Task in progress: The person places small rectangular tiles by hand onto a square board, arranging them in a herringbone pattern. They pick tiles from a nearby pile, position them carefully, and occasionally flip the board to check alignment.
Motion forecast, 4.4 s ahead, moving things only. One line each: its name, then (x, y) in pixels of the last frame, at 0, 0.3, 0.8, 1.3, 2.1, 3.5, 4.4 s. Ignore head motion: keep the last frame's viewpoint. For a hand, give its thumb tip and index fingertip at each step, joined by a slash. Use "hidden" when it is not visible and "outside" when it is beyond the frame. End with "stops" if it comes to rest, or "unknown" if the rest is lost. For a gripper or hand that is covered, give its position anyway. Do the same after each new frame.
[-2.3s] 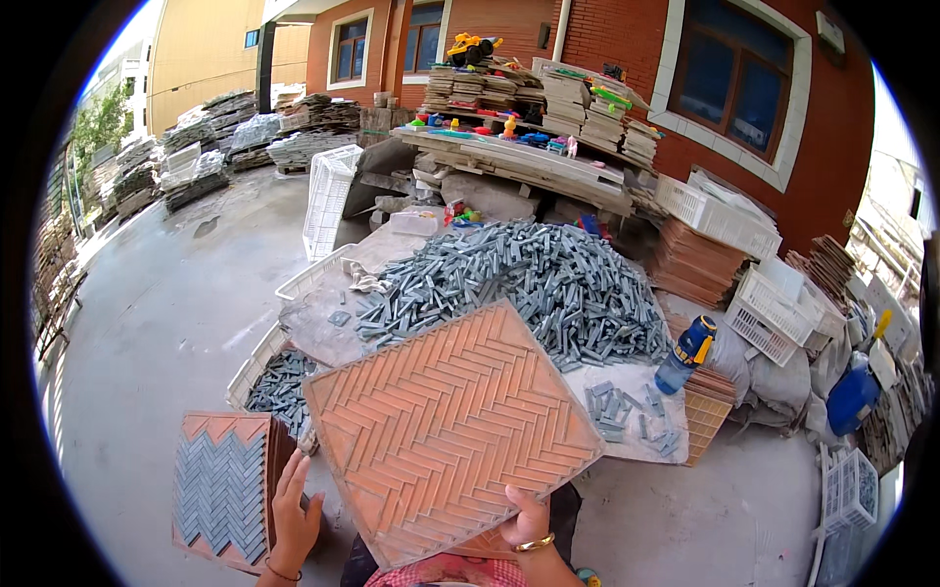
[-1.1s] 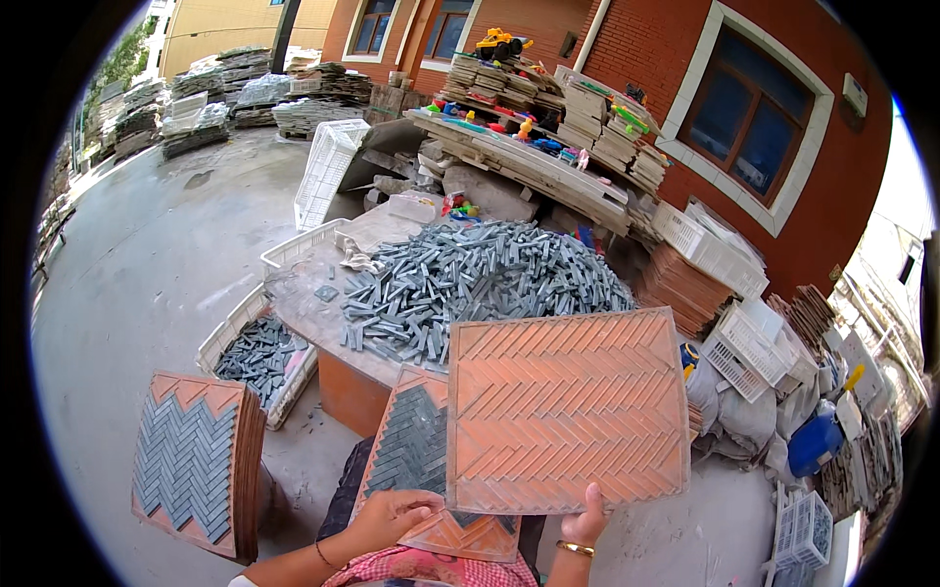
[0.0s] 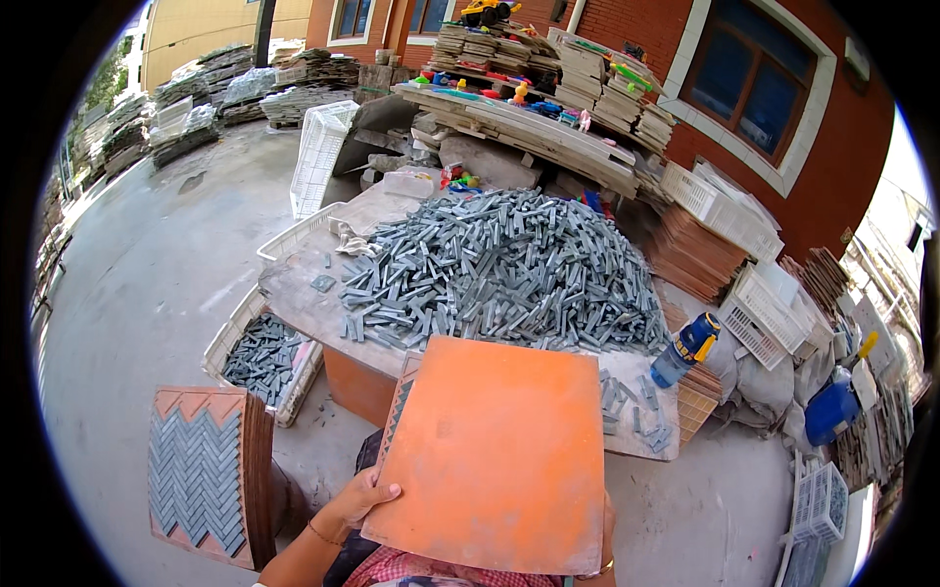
orange herringbone mold board: (496, 455) (461, 475) (462, 456) (459, 456) (458, 457) (232, 537) (239, 514)
left hand: (400, 488)/(411, 471) (377, 501)/(384, 496) (383, 473)/(384, 476) (383, 476)/(359, 480) (382, 450)/(377, 417) (232, 509)/(246, 511) (246, 495)/(256, 502)
right hand: (602, 479)/(579, 476) (555, 507)/(539, 498) (542, 484)/(535, 488) (528, 483)/(541, 496) (524, 474)/(543, 451) (563, 462)/(565, 449) (523, 515)/(534, 509)

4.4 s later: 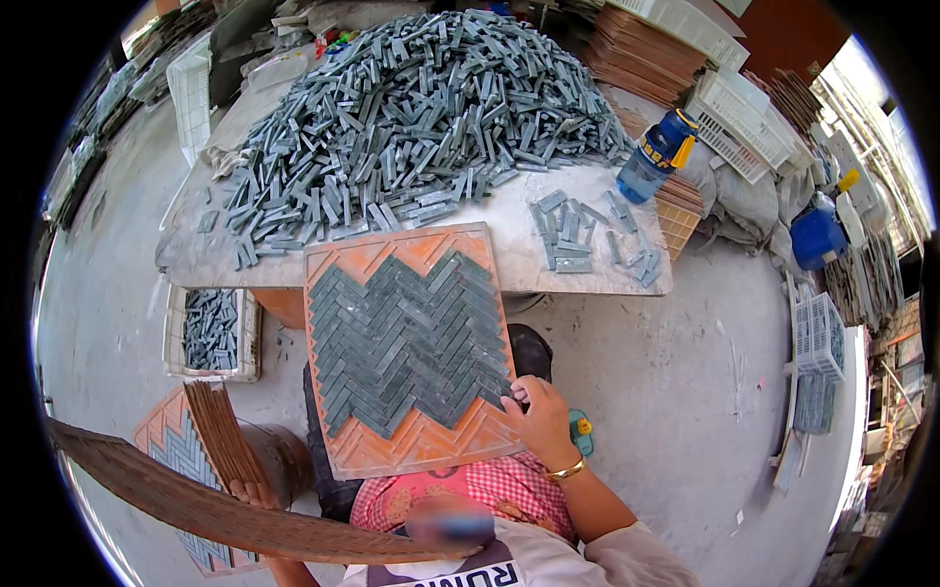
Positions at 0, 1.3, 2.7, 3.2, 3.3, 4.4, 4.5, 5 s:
orange herringbone mold board: (235, 517) (331, 379) (327, 391) (330, 392) (331, 391) (408, 363) stops
left hand: (231, 493)/(242, 494) (250, 442)/(269, 421) (252, 461)/(265, 439) (254, 461)/(266, 441) (254, 459)/(266, 440) (315, 365)/(312, 378) (320, 358)/(314, 373) (327, 357)/(312, 374)
right hand: (507, 400)/(517, 390) (458, 336)/(480, 286) (482, 309)/(496, 279) (488, 290)/(492, 289) (490, 289)/(494, 288) (502, 365)/(518, 376) stops

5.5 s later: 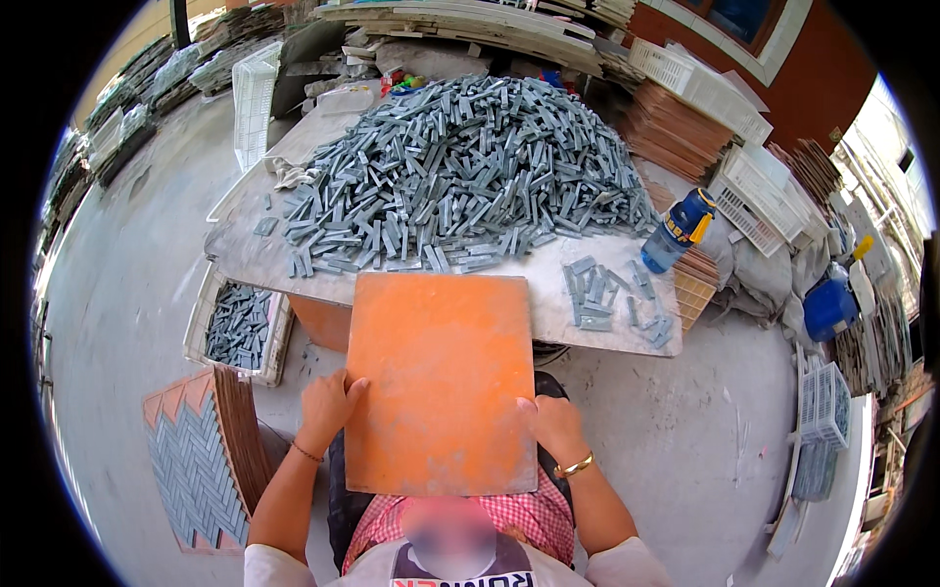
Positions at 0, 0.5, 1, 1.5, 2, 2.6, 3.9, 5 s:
left hand: (363, 382)/(347, 385) (356, 420)/(342, 384) (358, 423)/(348, 385) (357, 368)/(342, 333) (391, 297)/(391, 274) (388, 319)/(383, 286) (376, 360)/(386, 359) (356, 358)/(354, 335)
right hand: (522, 401)/(538, 414) (514, 441)/(540, 406) (516, 437)/(542, 403) (518, 384)/(543, 350) (487, 298)/(498, 276) (489, 320)/(506, 287) (513, 382)/(503, 375) (501, 372)/(523, 349)

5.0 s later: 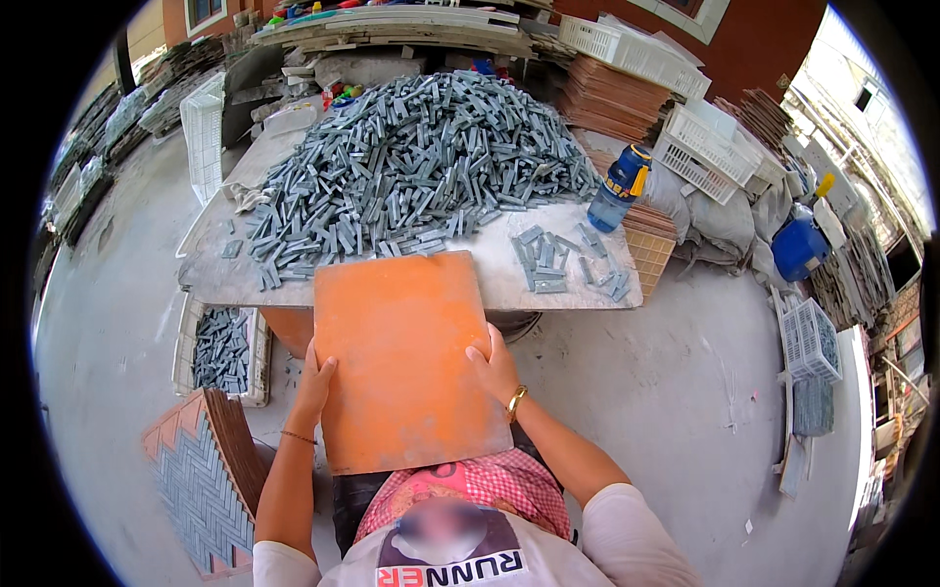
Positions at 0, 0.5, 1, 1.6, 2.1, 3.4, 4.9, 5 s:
orange herringbone mold board: (408, 364) (414, 368) (415, 381) (422, 377) (411, 342) hidden (411, 366) (411, 366)
orange herringbone mold board: (408, 367) (413, 371) (413, 383) (420, 380) (410, 346) (411, 368) (398, 175) (401, 174)
left hand: (333, 355)/(329, 335) (339, 337)/(351, 339) (345, 352)/(356, 354) (350, 348)/(360, 350) (330, 310)/(338, 305) (323, 403)/(321, 375) (338, 234)/(327, 215) (337, 236)/(325, 216)
right hand: (472, 347)/(490, 323) (468, 332)/(464, 334) (471, 326)/(495, 326) (491, 314)/(500, 308) (471, 293)/(470, 292) (513, 371)/(503, 351) (469, 229)/(475, 210) (470, 226)/(477, 206)

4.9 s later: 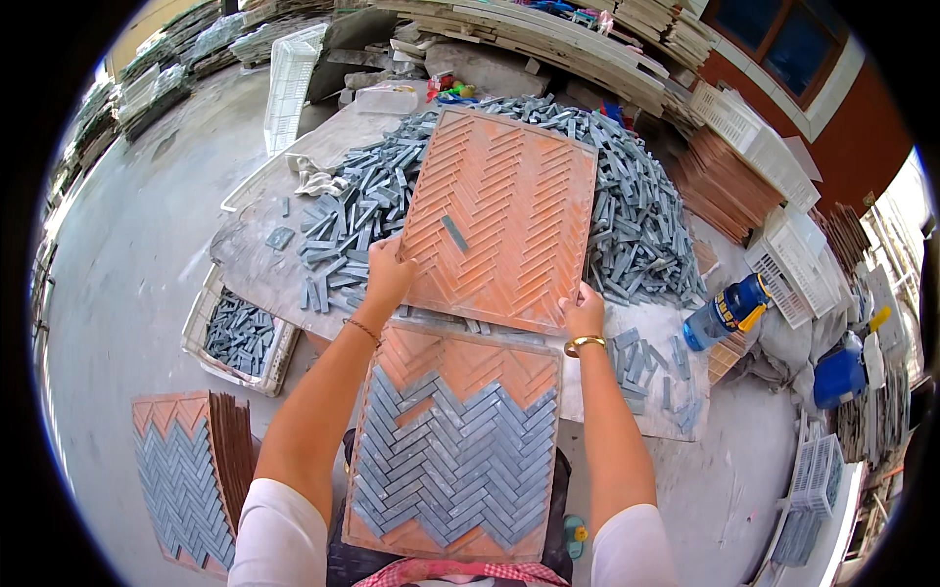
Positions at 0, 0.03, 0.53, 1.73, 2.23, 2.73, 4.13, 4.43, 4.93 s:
small gray rectangular tile: (454, 233) (454, 233) (450, 241) (430, 405) (424, 408) (427, 410) hidden hidden hidden
left hand: (410, 264)/(402, 234) (408, 265)/(400, 235) (309, 367)/(312, 352) (289, 473)/(296, 470) (294, 474)/(301, 471) (368, 460)/(371, 442) (433, 424)/(414, 367) (433, 421)/(415, 365) (507, 430)/(514, 396)
right hand: (556, 301)/(568, 281) (559, 300)/(573, 279) (449, 258)/(457, 239) (450, 395)/(443, 386) (442, 402)/(438, 398) (439, 400)/(440, 394) (531, 393)/(546, 382) (516, 396)/(533, 383) (533, 374)/(534, 373)

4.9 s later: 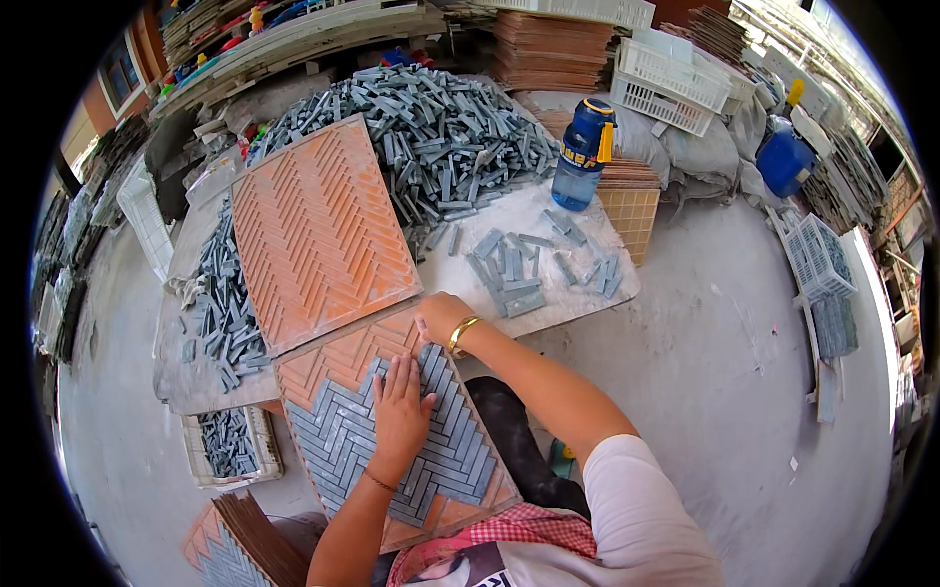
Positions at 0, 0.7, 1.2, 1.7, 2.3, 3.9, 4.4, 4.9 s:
left hand: (429, 395)/(414, 362) (427, 393)/(412, 365) (435, 387)/(420, 350) (482, 437)/(458, 387) (464, 447)/(438, 400) (457, 456)/(432, 408) stops
right hand: (425, 331)/(428, 330) (428, 340)/(432, 340) (440, 325)/(440, 320) (500, 385)/(499, 374) (543, 321)/(541, 316) (578, 241)/(585, 231) (595, 244)/(598, 238) (584, 282)/(590, 270)

